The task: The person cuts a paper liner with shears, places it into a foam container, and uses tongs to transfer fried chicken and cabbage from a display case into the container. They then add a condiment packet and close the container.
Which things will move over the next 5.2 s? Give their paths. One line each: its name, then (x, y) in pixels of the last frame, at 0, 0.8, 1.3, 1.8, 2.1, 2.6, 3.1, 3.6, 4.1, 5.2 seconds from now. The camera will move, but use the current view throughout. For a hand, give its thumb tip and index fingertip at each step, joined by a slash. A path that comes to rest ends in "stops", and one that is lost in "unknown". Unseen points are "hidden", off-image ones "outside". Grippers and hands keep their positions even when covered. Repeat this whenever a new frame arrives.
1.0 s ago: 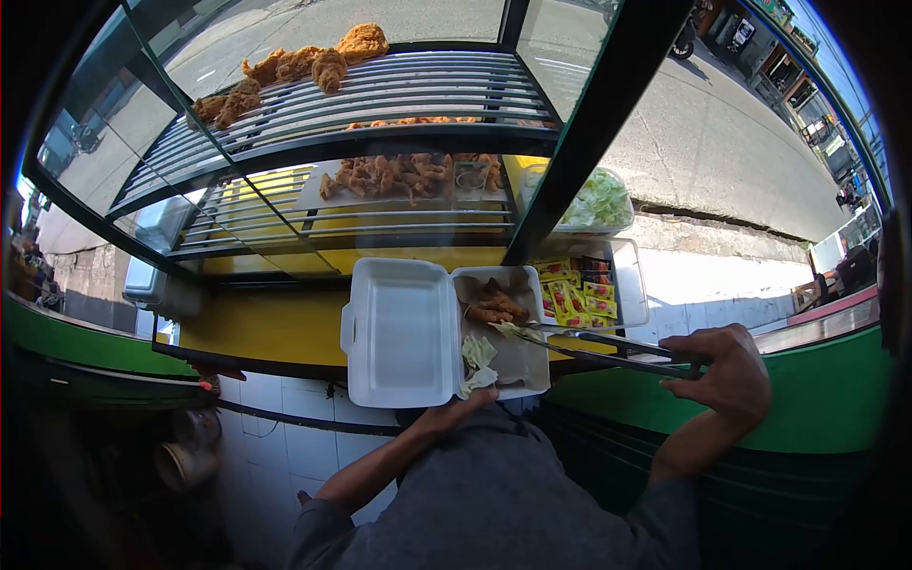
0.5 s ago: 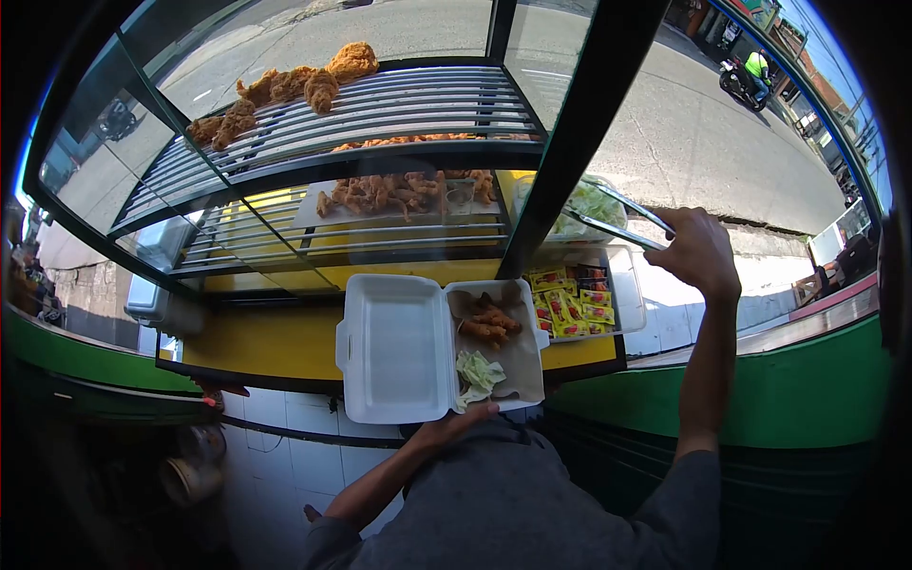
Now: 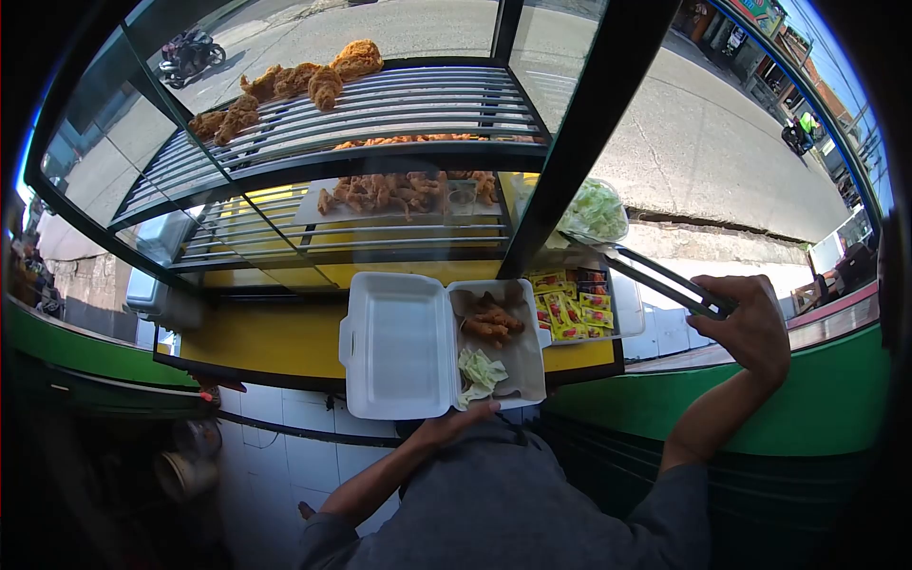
metal tongs: (658, 279) (638, 234) (647, 317) (632, 258) (622, 234) (646, 249) (646, 283) (631, 239) (657, 300) (636, 311)
right hand: (696, 319)/(697, 283) (668, 268)/(671, 258) (693, 362)/(695, 321) (675, 292)/(675, 258) (661, 270)/(661, 249) (692, 296)/(691, 269) (691, 337)/(695, 297) (670, 276)/(671, 259) (690, 362)/(700, 319) (685, 365)/(692, 319)

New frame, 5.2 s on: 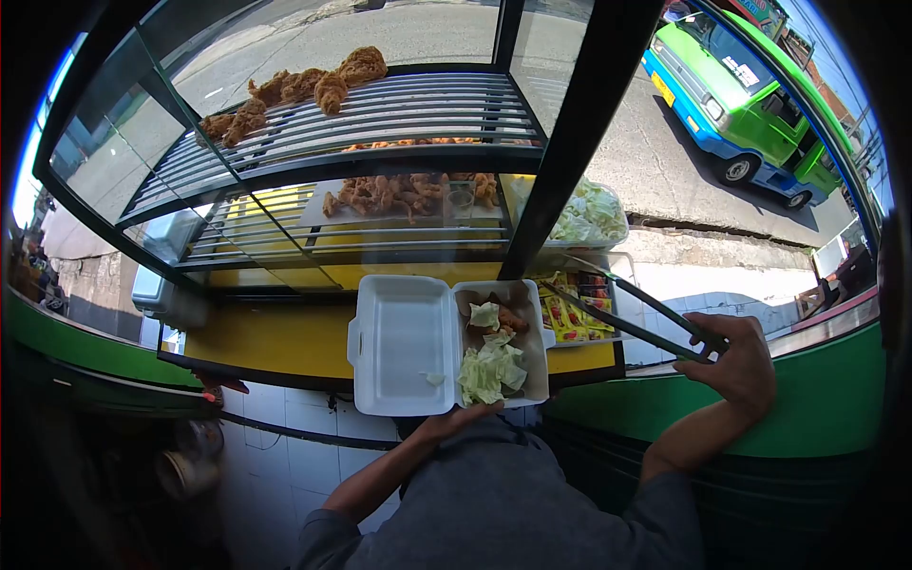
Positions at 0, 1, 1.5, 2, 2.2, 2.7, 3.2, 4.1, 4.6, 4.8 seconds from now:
metal tongs: (634, 311) (649, 233) (639, 320) (613, 302) (612, 299) (616, 312) (599, 315) (570, 338) (597, 357) (634, 308)
right hand: (683, 364)/(689, 318) (690, 270)/(690, 252) (693, 360)/(688, 321) (646, 335)/(653, 309) (644, 336)/(647, 312) (657, 352)/(655, 326) (645, 353)/(649, 321) (626, 377)/(623, 328) (653, 394)/(652, 344) (671, 355)/(679, 323)

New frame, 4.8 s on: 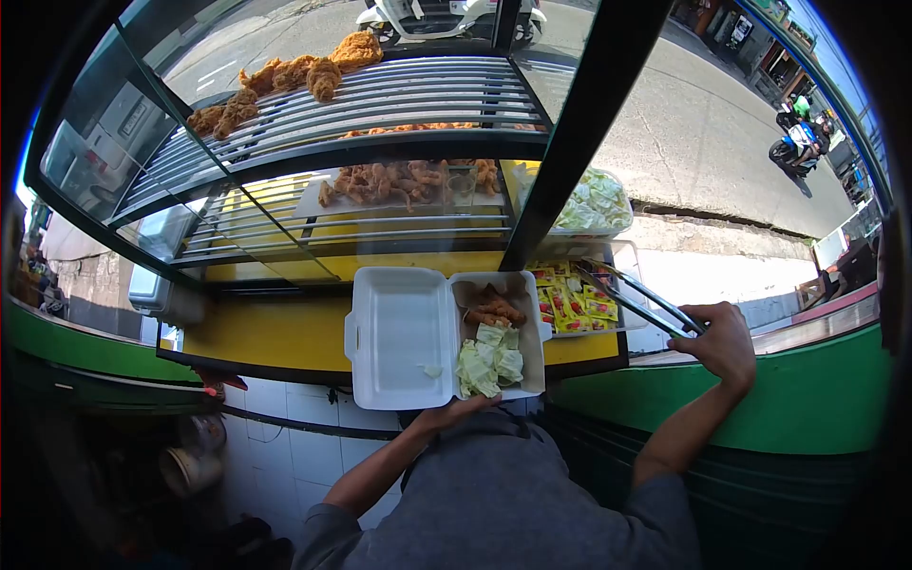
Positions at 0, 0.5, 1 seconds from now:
metal tongs: (638, 298) (632, 306) (560, 382)
dark condiment packet: (598, 271) (592, 270) (512, 378)
right hand: (676, 347)/(684, 314) (669, 349)/(674, 320) (621, 400)/(612, 364)

